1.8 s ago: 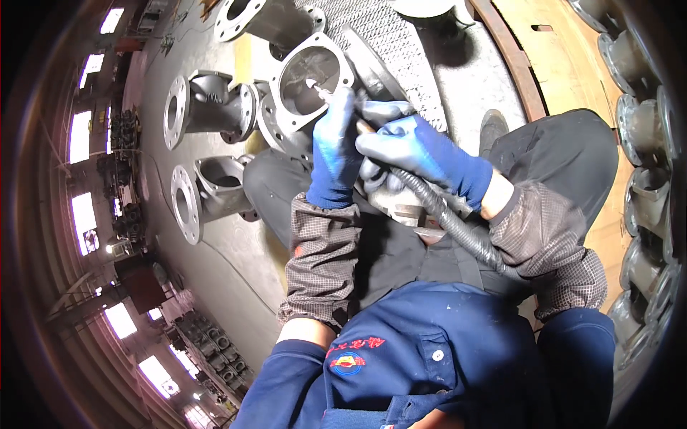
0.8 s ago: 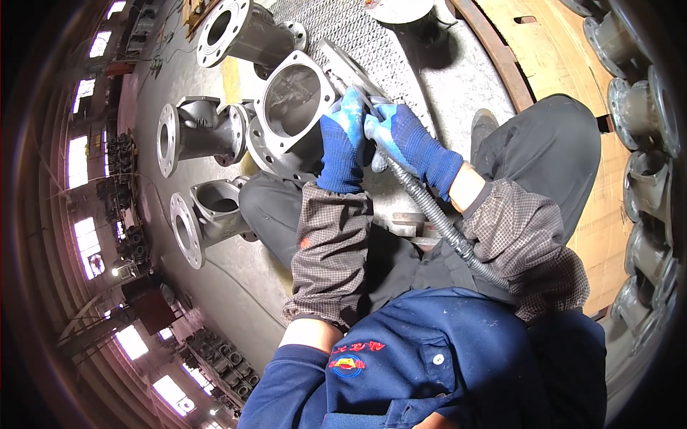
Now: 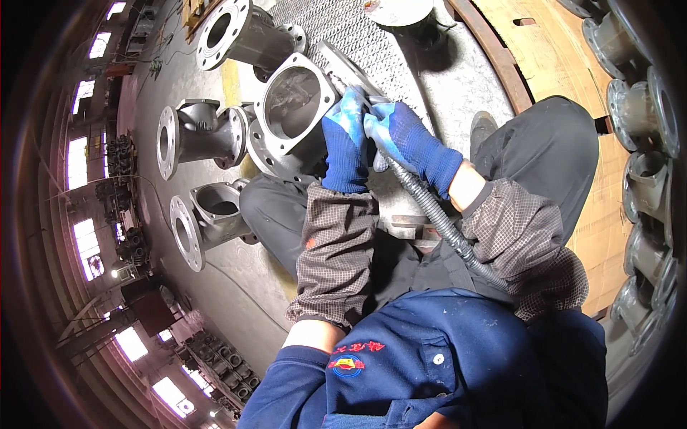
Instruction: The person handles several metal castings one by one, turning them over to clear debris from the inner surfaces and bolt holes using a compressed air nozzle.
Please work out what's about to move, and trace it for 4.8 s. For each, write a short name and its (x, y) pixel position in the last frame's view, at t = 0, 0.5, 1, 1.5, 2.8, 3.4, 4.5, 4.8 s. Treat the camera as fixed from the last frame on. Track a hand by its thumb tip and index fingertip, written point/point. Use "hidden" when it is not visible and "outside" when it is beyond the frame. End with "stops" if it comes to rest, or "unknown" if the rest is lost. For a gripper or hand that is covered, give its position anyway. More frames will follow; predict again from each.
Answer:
grey flanged valve casting marked 100mm: (298, 116) (298, 116) (298, 116) (298, 116) (298, 116) (298, 116) (318, 103) (313, 106)
pencil grinder with ribbed black hose: (367, 112) (367, 110) (364, 111) (365, 111) (351, 121) (364, 185) (385, 186) (385, 186)
long flat pointed metal scraper: hidden hidden hidden hidden (380, 113) (380, 198) hidden hidden
left hand: (349, 87)/(367, 93) (351, 81)/(372, 89) (351, 84)/(368, 91) (350, 84)/(367, 89) (320, 102)/(361, 97) (335, 168)/(372, 175) (250, 132)/(260, 119) (251, 129)/(268, 119)
right hand: (364, 120)/(364, 122) (365, 115)/(365, 116) (362, 114)/(364, 121) (363, 113)/(363, 117) (354, 127)/(350, 156) (374, 211)/(391, 192) (370, 55)/(360, 34) (371, 30)/(364, 42)

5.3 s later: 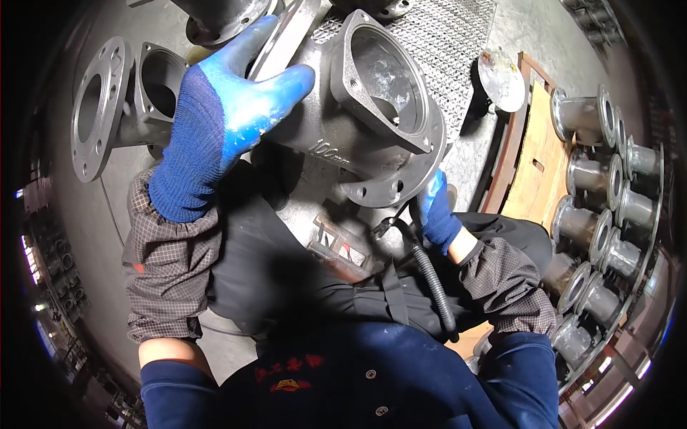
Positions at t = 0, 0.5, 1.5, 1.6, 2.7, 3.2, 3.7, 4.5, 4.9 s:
grey flanged valve casting marked 100mm: (349, 113) (353, 115) (373, 115) (363, 107) (371, 111) (374, 115) (378, 113) (377, 118) (382, 124)
pencil grinder with ribbed black hose: (413, 245) (413, 245) (469, 189) (449, 135) (484, 117) (448, 105) (447, 108) stops
long flat pointed metal scraper: hidden hidden (516, 242) (498, 186) (457, 128) (444, 113) (442, 115) (462, 121) (464, 124)
left hand: (302, 71)/(278, 20) (324, 70)/(291, 19) (344, 46)/(376, 15) (335, 28)/outside (320, 71)/(349, 46) (304, 69)/(337, 41) (321, 73)/(345, 50) (345, 66)/(357, 24) (355, 80)/(379, 51)
right hand: (411, 169)/(403, 168) (473, 172)/(461, 168) (453, 239)/(451, 215) (427, 181)/(431, 152) (490, 130)/(476, 101) (462, 110)/(448, 105) (458, 118)/(444, 117) (471, 128)/(455, 109) (475, 133)/(462, 121)

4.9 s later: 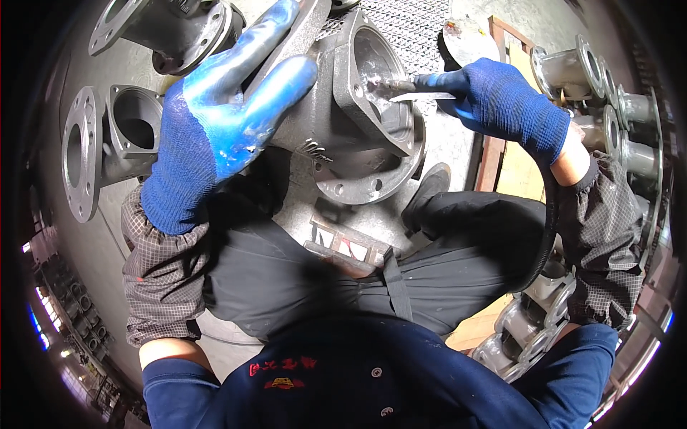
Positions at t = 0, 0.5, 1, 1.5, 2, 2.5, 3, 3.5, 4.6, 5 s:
grey flanged valve casting marked 100mm: (333, 113) (339, 111) (331, 105) (326, 89) (321, 90) (326, 90) (342, 89) (327, 116) (329, 119) (336, 105)
pencil grinder with ribbed black hose: (416, 86) (419, 83) (466, 81) (407, 63) (406, 38) (486, 88) (407, 149) (418, 135) (423, 131) (433, 121)
long flat pointed metal scraper: (432, 97) (439, 96) (499, 90) (427, 56) (424, 32) (407, 125) (392, 192) (395, 188) (401, 187) (405, 186)
left hand: (291, 76)/(307, 42) (284, 78)/(313, 51) (241, 63)/(278, 27) (248, 41)/(248, 7) (241, 47)/(239, 13) (234, 40)/(259, 5) (283, 72)/(298, 23) (236, 65)/(245, 7) (301, 101)/(263, 29) (294, 37)/outside
right hand: (445, 103)/(429, 93) (449, 101)/(433, 87) (474, 94)/(471, 83) (426, 72)/(409, 61) (429, 41)/(413, 35) (458, 48)/(441, 36) (413, 112)/(402, 112) (420, 111)/(411, 102) (429, 103)/(416, 108) (442, 100)/(433, 97)

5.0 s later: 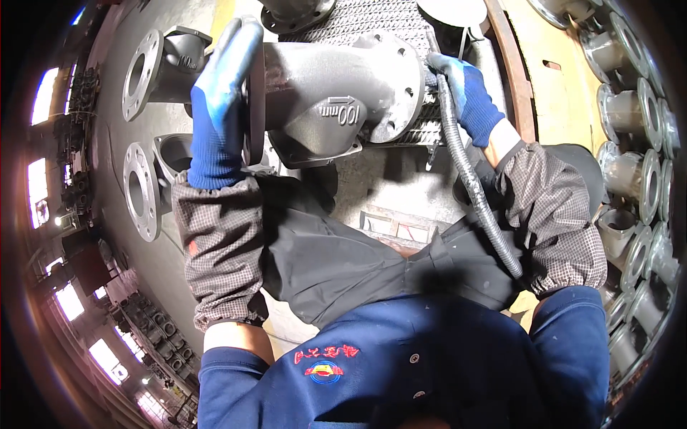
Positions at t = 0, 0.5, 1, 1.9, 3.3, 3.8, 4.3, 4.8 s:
grey flanged valve casting marked 100mm: (327, 99) (324, 85) (307, 88) (341, 90) (374, 91) stops
pencil grinder with ribbed black hose: (442, 86) (471, 51) (320, 35) (246, 139) (494, 140) stops
long flat pointed metal scraper: (432, 156) (485, 84) (435, 87) (277, 124) (426, 155) (406, 123) (400, 118) (401, 119)
left hand: (257, 64)/(259, 27) (260, 44)/(268, 14) (228, 51)/(237, 24) (186, 92)/(242, 44) (327, 64)/(334, 34) (328, 62)/(315, 32) (328, 67)/(319, 38) (341, 56)/(282, 17)
right hand: (435, 61)/(429, 62) (469, 54)/(459, 42) (335, 85)/(313, 49) (252, 158)/(259, 206) (426, 131)/(421, 110) (404, 119)/(402, 97) (398, 122)/(399, 100) (396, 123)/(400, 96)

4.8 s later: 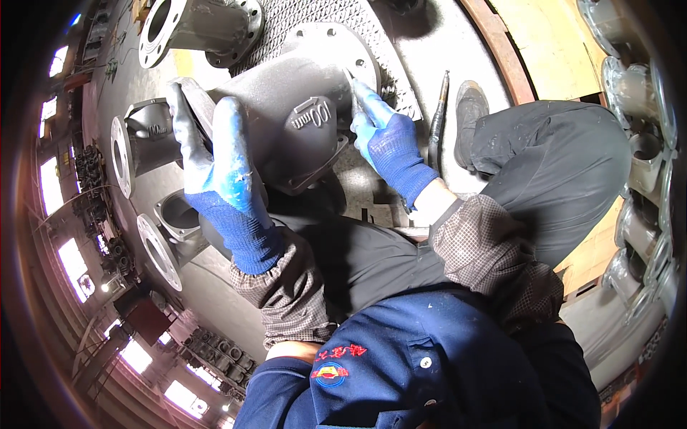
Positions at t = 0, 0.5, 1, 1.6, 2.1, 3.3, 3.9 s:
grey flanged valve casting marked 100mm: (286, 112) (285, 112) (283, 112) (281, 112) (264, 103) (247, 115) (245, 113)
long flat pointed metal scraper: (365, 109) (367, 113) (361, 110) (352, 110) (434, 52) (359, 51) (341, 74)
left hand: (234, 104)/(177, 93) (230, 109)/(183, 96) (226, 117)/(187, 99) (220, 122)/(200, 95) (184, 115)/(175, 86) (160, 135)/(170, 119) (154, 138)/(171, 121)
right hand: (361, 116)/(355, 86) (365, 117)/(358, 91) (354, 118)/(350, 85) (349, 108)/(345, 91) (418, 44)/(417, 13) (327, 34)/(324, 24) (301, 39)/(291, 33)

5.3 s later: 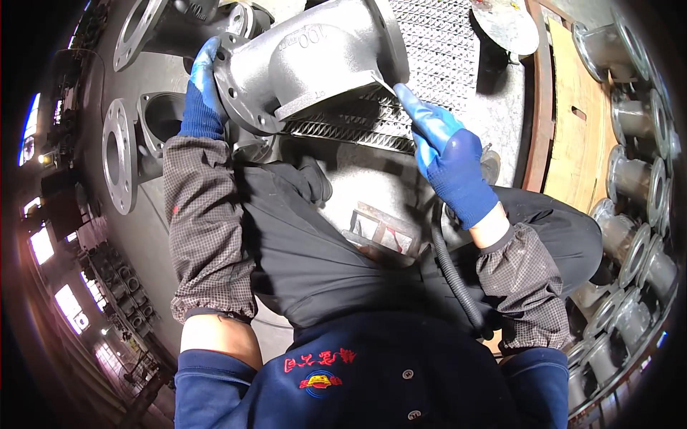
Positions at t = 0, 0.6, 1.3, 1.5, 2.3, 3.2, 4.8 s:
grey flanged valve casting marked 100mm: (311, 62) (310, 63) (313, 62) (310, 64) (326, 87) (337, 93) (348, 88)
long flat pointed metal scraper: (406, 102) (408, 100) (436, 72) (411, 51) (448, 88) (421, 185) (435, 138)
left hand: (210, 41)/(229, 37) (211, 44)/(230, 40) (212, 42)/(230, 39) (214, 46)/(233, 42) (229, 63)/(224, 39) (227, 47)/(238, 18) (260, 35)/(257, 15)
right hand: (424, 131)/(405, 93) (433, 129)/(408, 88) (403, 83)/(436, 51) (376, 83)/(419, 42) (425, 74)/(419, 75) (423, 209)/(423, 173) (421, 156)/(417, 127)

